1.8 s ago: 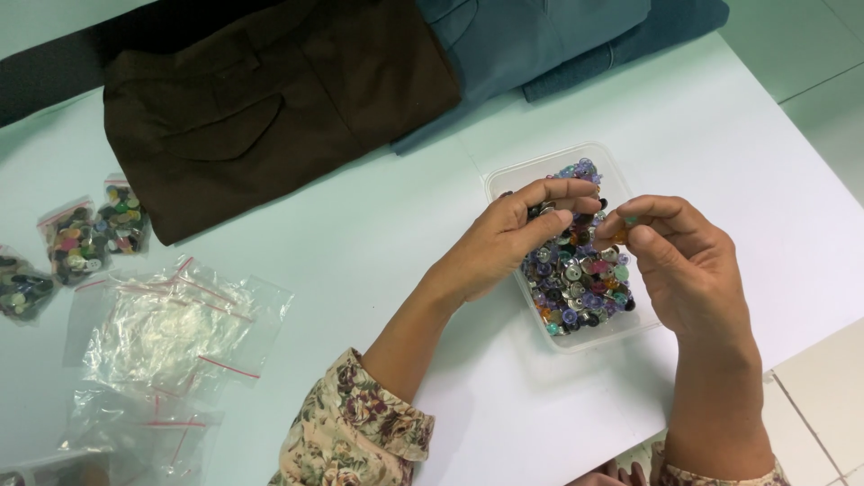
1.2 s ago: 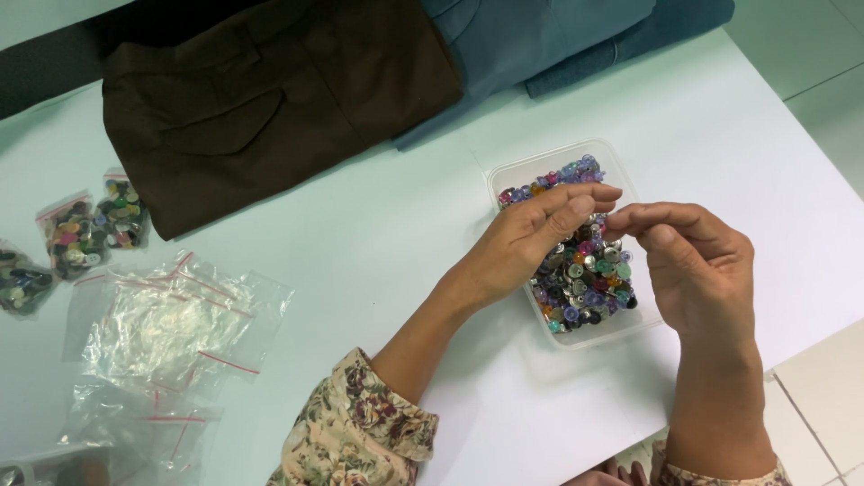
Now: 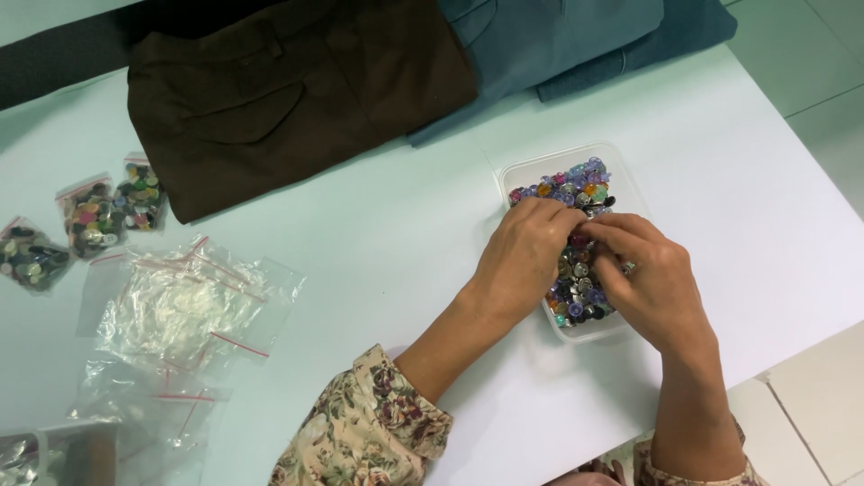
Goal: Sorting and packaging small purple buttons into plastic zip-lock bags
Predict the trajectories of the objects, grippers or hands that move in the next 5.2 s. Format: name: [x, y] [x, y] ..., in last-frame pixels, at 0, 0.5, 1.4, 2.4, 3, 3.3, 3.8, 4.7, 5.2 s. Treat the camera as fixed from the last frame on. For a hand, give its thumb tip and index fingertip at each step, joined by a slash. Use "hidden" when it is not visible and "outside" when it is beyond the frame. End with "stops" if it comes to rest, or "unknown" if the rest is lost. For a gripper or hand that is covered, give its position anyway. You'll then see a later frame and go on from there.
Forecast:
left hand: [542, 238]/[581, 219] [475, 240]/[502, 215] [391, 278]/[407, 244] [541, 293]/[551, 305] [546, 275]/[553, 283] [483, 275]/[494, 277] [398, 314]/[396, 302] [517, 314]/[537, 304] [556, 309]/[568, 324]
right hand: [609, 256]/[584, 230] [583, 238]/[571, 207] [430, 267]/[424, 262] [591, 302]/[585, 288] [588, 288]/[580, 271] [562, 283]/[550, 263] [426, 310]/[415, 304] [571, 308]/[569, 285] [617, 299]/[613, 310]

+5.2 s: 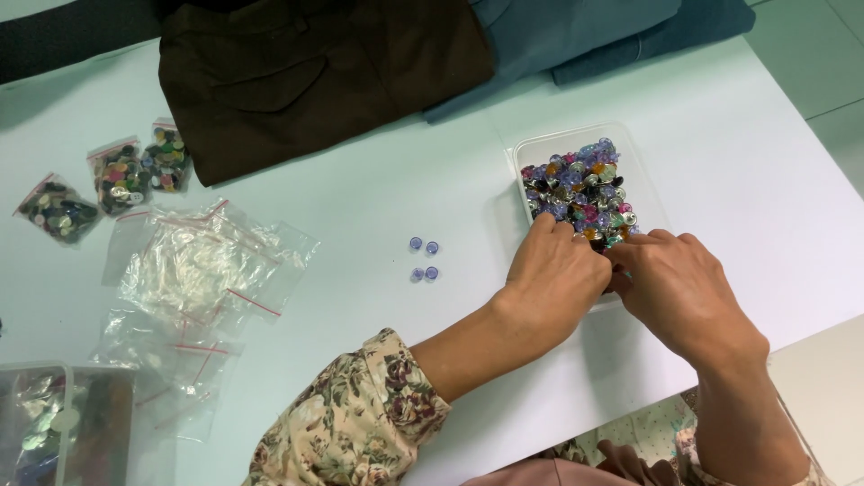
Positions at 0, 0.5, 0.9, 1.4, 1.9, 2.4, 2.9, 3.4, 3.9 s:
small purple button: hidden hidden [466, 294] [436, 301] stops
left hand: [567, 284]/[578, 299] [570, 253]/[560, 257] [423, 309]/[417, 301] [414, 305]/[412, 286] [544, 209]/[546, 204] [559, 196]/[553, 204] [414, 202]/[419, 194] [410, 220]/[411, 209] [411, 210]/[413, 193]
right hand: [628, 277]/[624, 288] [605, 263]/[603, 250] [459, 302]/[452, 287] [435, 300]/[431, 294] [598, 195]/[599, 185] [597, 201]/[575, 193] [512, 206]/[492, 199] [443, 225]/[430, 220] [435, 233]/[425, 228]

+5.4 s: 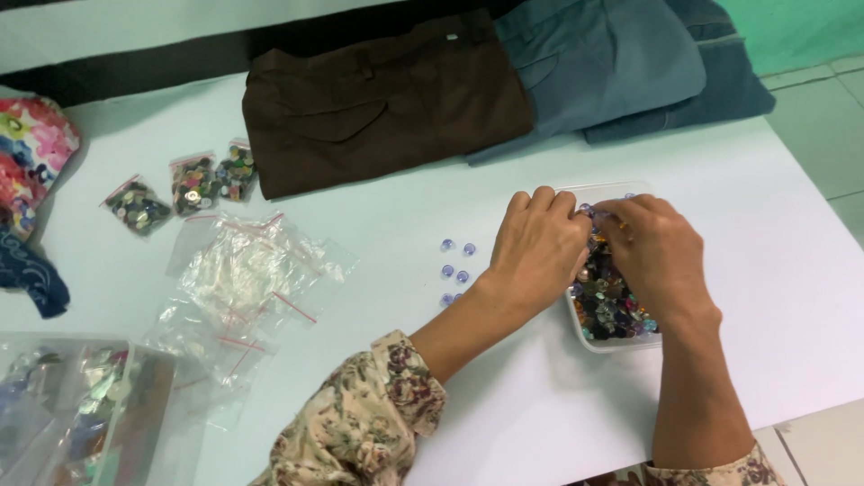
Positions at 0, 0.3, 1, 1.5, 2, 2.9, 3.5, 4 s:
small purple button: hidden [461, 307] [433, 362] hidden hidden [425, 360] stops
small purple button: hidden [522, 274] [461, 350] [449, 359] [449, 359] [449, 359] hidden hidden
small clear zip-lock bag with red seal: hidden hidden hidden hidden [288, 335] [372, 322] [382, 343] [381, 345]
left hand: [582, 245]/[573, 235] [465, 314]/[456, 305] [439, 369]/[439, 347] [338, 349]/[337, 350] [271, 357]/[271, 357] [359, 340]/[348, 309] [377, 335]/[362, 344] [369, 333]/[363, 346]
right hand: [605, 222]/[598, 210] [519, 284]/[520, 263] [464, 362]/[449, 340] [391, 337]/[381, 326] [300, 326]/[319, 310] [397, 342]/[386, 328] [408, 340]/[403, 334] [401, 354]/[399, 348]

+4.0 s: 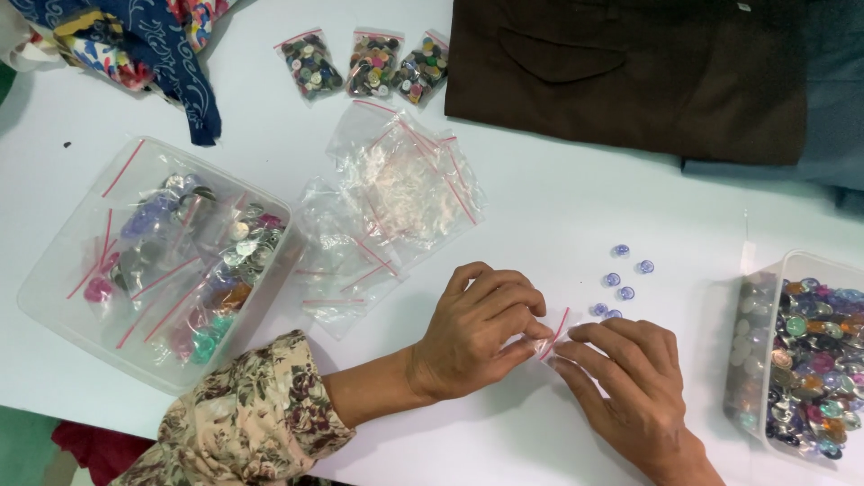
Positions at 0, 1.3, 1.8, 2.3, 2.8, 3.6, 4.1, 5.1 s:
small purple button: [583, 333] [583, 333] [583, 333] [583, 333] [583, 333] [583, 333] [583, 332] [568, 347]
small purple button: [605, 339] [605, 339] [605, 339] [605, 339] [605, 339] [605, 339] [594, 335] [577, 351]
small purple button: hidden hidden [597, 366] [573, 367] [578, 355] hidden hidden hidden
small clear zip-lock bag with red seal: [547, 336] [529, 329] [534, 334] [535, 340] stops
left hand: [541, 319]/[536, 331] [551, 372]/[560, 313] [549, 371]/[560, 313] [551, 377]/[561, 316] stops
right hand: [558, 353]/[563, 347] [582, 357]/[583, 342] [598, 384]/[588, 353] [561, 380]/[566, 367] [569, 370]/[572, 341] [613, 347]/[612, 318] [584, 347]/[581, 320] [566, 363]/[569, 336]

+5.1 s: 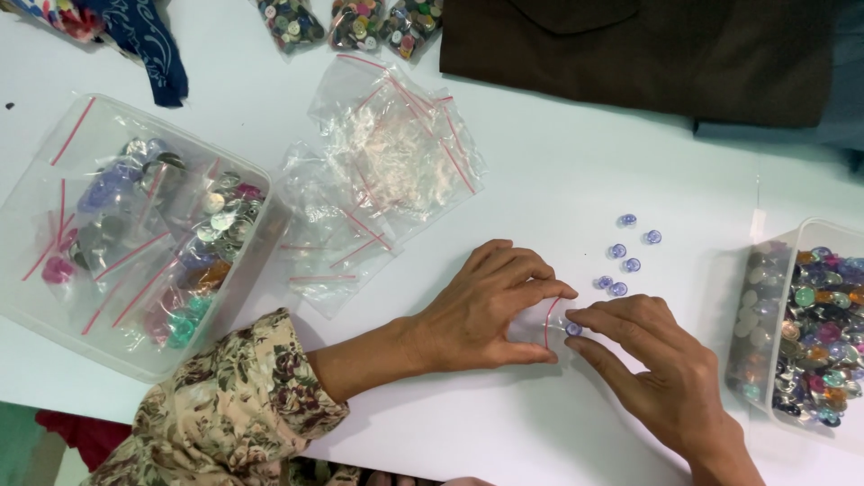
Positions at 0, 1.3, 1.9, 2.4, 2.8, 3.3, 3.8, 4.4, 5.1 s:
small purple button: [617, 251] [617, 251] [617, 251] [617, 251] [610, 255] [592, 290] hidden hidden hidden
small purple button: [630, 265] [630, 265] [630, 265] [632, 263] [622, 261] [600, 294] hidden hidden hidden
small purple button: [626, 220] [626, 220] [626, 220] [626, 220] [626, 220] [626, 220] [626, 220] [626, 220] [611, 248]
small clear zip-lock bag with red seal: [540, 324] [543, 325] [542, 318] [542, 316] [543, 317] [539, 307] [541, 307] [543, 309] [540, 302]
left hand: [555, 360]/[570, 295] [559, 358]/[570, 293] [560, 347]/[568, 285] [559, 350]/[568, 287] [559, 352]/[568, 287] [561, 342]/[567, 275] [561, 342]/[568, 274] [563, 345]/[570, 277] [561, 339]/[567, 269]
right hand: [570, 344]/[575, 317] [605, 304]/[603, 278] [598, 311]/[601, 290] [627, 270]/[633, 238] [617, 264]/[614, 247] [594, 308]/[597, 281] [600, 305]/[601, 281] [636, 242]/[647, 212] [617, 254]/[613, 237]

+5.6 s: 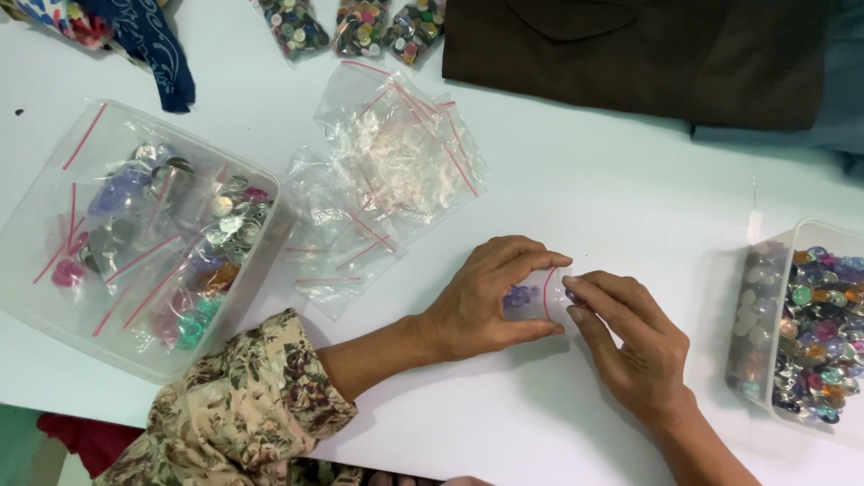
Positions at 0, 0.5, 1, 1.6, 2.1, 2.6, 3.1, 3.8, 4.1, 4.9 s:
small clear zip-lock bag with red seal: [537, 296] [536, 303] [573, 302] [594, 294] [593, 295] [579, 299] [575, 306] [587, 304] [590, 306] [601, 292]
left hand: [562, 333]/[566, 263] [562, 343]/[577, 271] [558, 318]/[571, 268] [554, 296]/[558, 291] [559, 329]/[557, 310] [556, 322]/[549, 308] [551, 319]/[551, 302] [554, 317]/[563, 301] [554, 325]/[561, 307] [558, 330]/[544, 312]
right hand: [577, 307]/[574, 284] [582, 316]/[565, 307] [602, 304]/[613, 297] [588, 311]/[586, 289] [588, 318]/[582, 305] [588, 315]/[581, 297] [575, 321]/[573, 302] [605, 312]/[600, 306] [607, 315]/[599, 303] [583, 328]/[582, 309]

